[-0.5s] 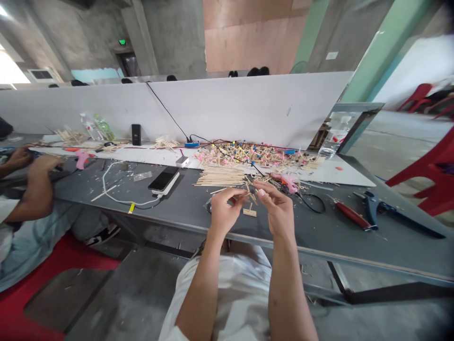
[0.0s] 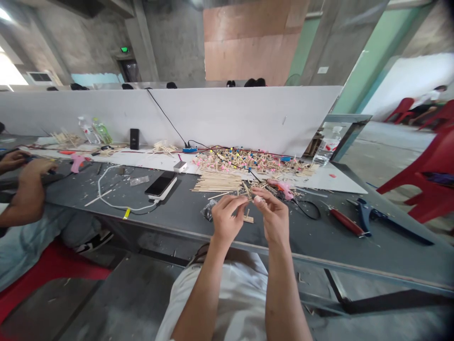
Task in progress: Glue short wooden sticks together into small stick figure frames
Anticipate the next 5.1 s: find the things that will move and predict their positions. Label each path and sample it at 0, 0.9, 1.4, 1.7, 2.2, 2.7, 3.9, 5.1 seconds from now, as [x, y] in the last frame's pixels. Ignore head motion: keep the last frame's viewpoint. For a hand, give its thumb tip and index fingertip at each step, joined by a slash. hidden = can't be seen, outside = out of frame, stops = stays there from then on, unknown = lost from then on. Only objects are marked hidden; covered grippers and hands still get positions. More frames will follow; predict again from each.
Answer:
small wooden stick figure frame: [248, 196] [251, 199] [252, 200] [252, 207] [250, 218] [251, 222] [249, 219] [248, 198]
left hand: [246, 203]/[251, 201] [248, 203]/[251, 200] [249, 204]/[252, 201] [249, 204]/[251, 202] [251, 208]/[249, 205] [252, 214]/[250, 209] [251, 209]/[250, 208] [250, 204]/[249, 202]

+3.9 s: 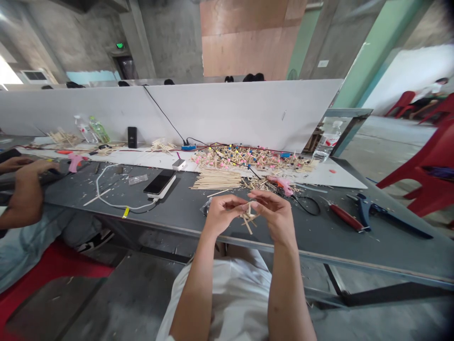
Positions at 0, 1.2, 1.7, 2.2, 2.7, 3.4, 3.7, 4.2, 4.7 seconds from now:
small wooden stick figure frame: [248, 216] [247, 195] [247, 192] [248, 193] [249, 194] [249, 207] [250, 207] [252, 213] [240, 202]
left hand: [250, 206]/[249, 205] [249, 201]/[248, 199] [247, 198]/[247, 197] [248, 199]/[249, 198] [248, 200]/[249, 199] [247, 200]/[248, 200] [248, 201]/[248, 200] [252, 204]/[251, 203] [237, 195]/[236, 192]
right hand: [252, 202]/[253, 193] [253, 200]/[257, 187] [253, 198]/[255, 191] [253, 198]/[255, 192] [252, 199]/[253, 192] [253, 198]/[253, 193] [255, 196]/[253, 192] [261, 196]/[258, 194] [251, 196]/[251, 196]

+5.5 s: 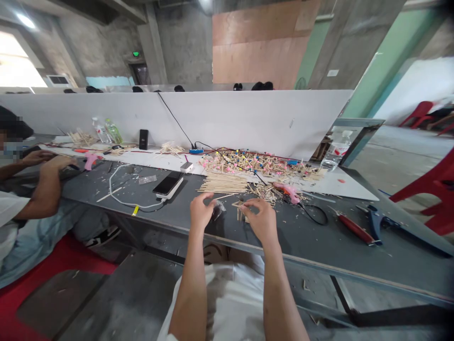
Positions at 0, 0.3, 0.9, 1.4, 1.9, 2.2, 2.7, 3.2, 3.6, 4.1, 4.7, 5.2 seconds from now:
small plastic bag of gray clay: [217, 208] [216, 206] [229, 199] [234, 206] [234, 204] [231, 204] [232, 205] [213, 203] [212, 204] [211, 206] stops
left hand: [216, 201]/[216, 195] [220, 212]/[217, 200] [234, 205]/[233, 194] [240, 214]/[241, 193] [240, 210]/[243, 193] [233, 206]/[233, 193] [233, 203]/[238, 198] [217, 201]/[216, 196] [219, 191]/[219, 191] [199, 190]/[202, 174] [240, 200]/[248, 180] [257, 205]/[264, 185]
right hand: [244, 206]/[243, 207] [239, 209]/[238, 211] [250, 200]/[247, 198] [242, 211]/[238, 203] [241, 206]/[238, 205] [237, 207]/[235, 204] [240, 206]/[238, 205] [267, 196]/[265, 193] [253, 198]/[250, 198] [212, 217]/[206, 194] [246, 209]/[243, 182] [266, 205]/[266, 179]

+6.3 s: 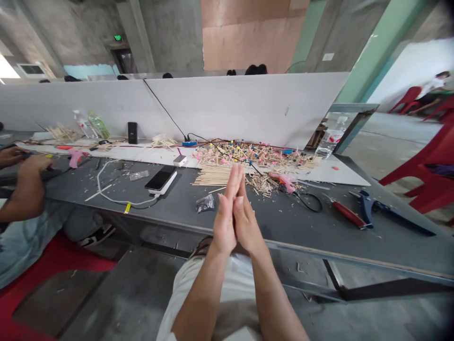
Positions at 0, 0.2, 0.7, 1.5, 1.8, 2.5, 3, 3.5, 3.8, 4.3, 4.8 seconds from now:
left hand: [218, 192]/[236, 166] [232, 201]/[243, 169] [257, 210]/[262, 174] [208, 208]/[232, 172] [246, 200]/[254, 175] [205, 189]/[215, 177] [208, 182]/[213, 181] [230, 204]/[234, 201] [237, 207]/[238, 207] [238, 207]/[236, 209] [233, 200]/[230, 201]
right hand: [235, 199]/[242, 174] [243, 202]/[251, 174] [261, 199]/[270, 172] [225, 227]/[238, 180] [254, 209]/[259, 172] [217, 210]/[205, 200] [243, 198]/[245, 198] [269, 188]/[260, 190] [273, 187]/[260, 195] [270, 189]/[257, 193] [263, 194]/[262, 191]

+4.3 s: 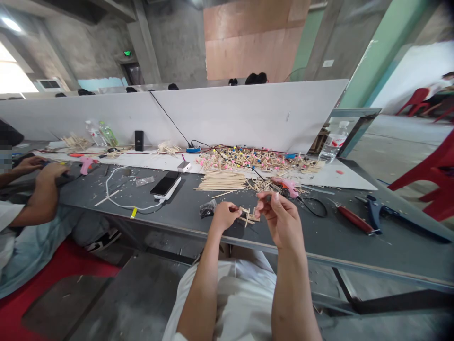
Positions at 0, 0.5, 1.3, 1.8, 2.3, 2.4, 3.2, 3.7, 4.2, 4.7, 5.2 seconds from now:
small wooden stick figure frame: [245, 216] [238, 210] [230, 196] [230, 196] [231, 195] [231, 195] [231, 195] [230, 194] [230, 193] [233, 196] [239, 201]
left hand: [241, 211]/[240, 214] [236, 205]/[234, 206] [230, 190]/[224, 193] [230, 190]/[225, 191] [230, 190]/[226, 191] [230, 190]/[226, 191] [231, 188]/[226, 190] [230, 188]/[225, 190] [228, 188]/[223, 189] [226, 191]/[221, 190] [228, 197]/[225, 193]
right hand: [272, 194]/[260, 198] [264, 199]/[264, 196] [268, 196]/[260, 194] [253, 200]/[252, 194] [250, 200]/[250, 194] [250, 199]/[250, 194] [252, 197]/[250, 195] [252, 197]/[249, 193] [250, 198]/[252, 189] [255, 194]/[250, 191] [256, 194]/[248, 200]

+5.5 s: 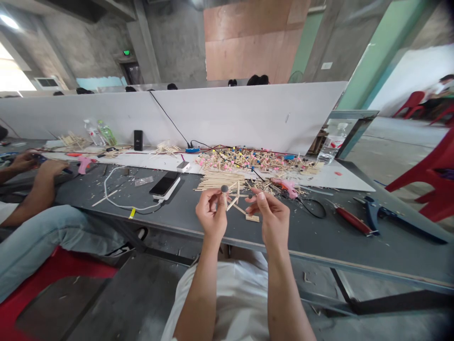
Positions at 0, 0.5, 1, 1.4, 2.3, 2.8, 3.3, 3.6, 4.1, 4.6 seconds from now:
small wooden stick figure frame: [236, 199] [235, 200] [235, 198] [242, 203] [238, 202] [226, 197] [227, 196] [227, 197] [228, 198] [232, 201]
small gray clay ball: [224, 189] [223, 186] [222, 187] [235, 196] [227, 193] [218, 183] [220, 183] [220, 184] [221, 185] [226, 190]
left hand: [224, 195]/[221, 192] [228, 193]/[223, 193] [225, 194]/[221, 192] [230, 202]/[231, 199] [225, 198]/[223, 195] [222, 188]/[218, 190] [223, 188]/[218, 190] [223, 189]/[218, 191] [225, 190]/[220, 191] [229, 195]/[225, 194]
right hand: [258, 195]/[251, 191] [258, 199]/[251, 192] [254, 198]/[252, 191] [255, 193]/[251, 195] [261, 193]/[257, 195] [262, 195]/[260, 196] [262, 196]/[261, 197] [261, 197]/[262, 194] [262, 195]/[260, 196] [264, 193]/[261, 191]

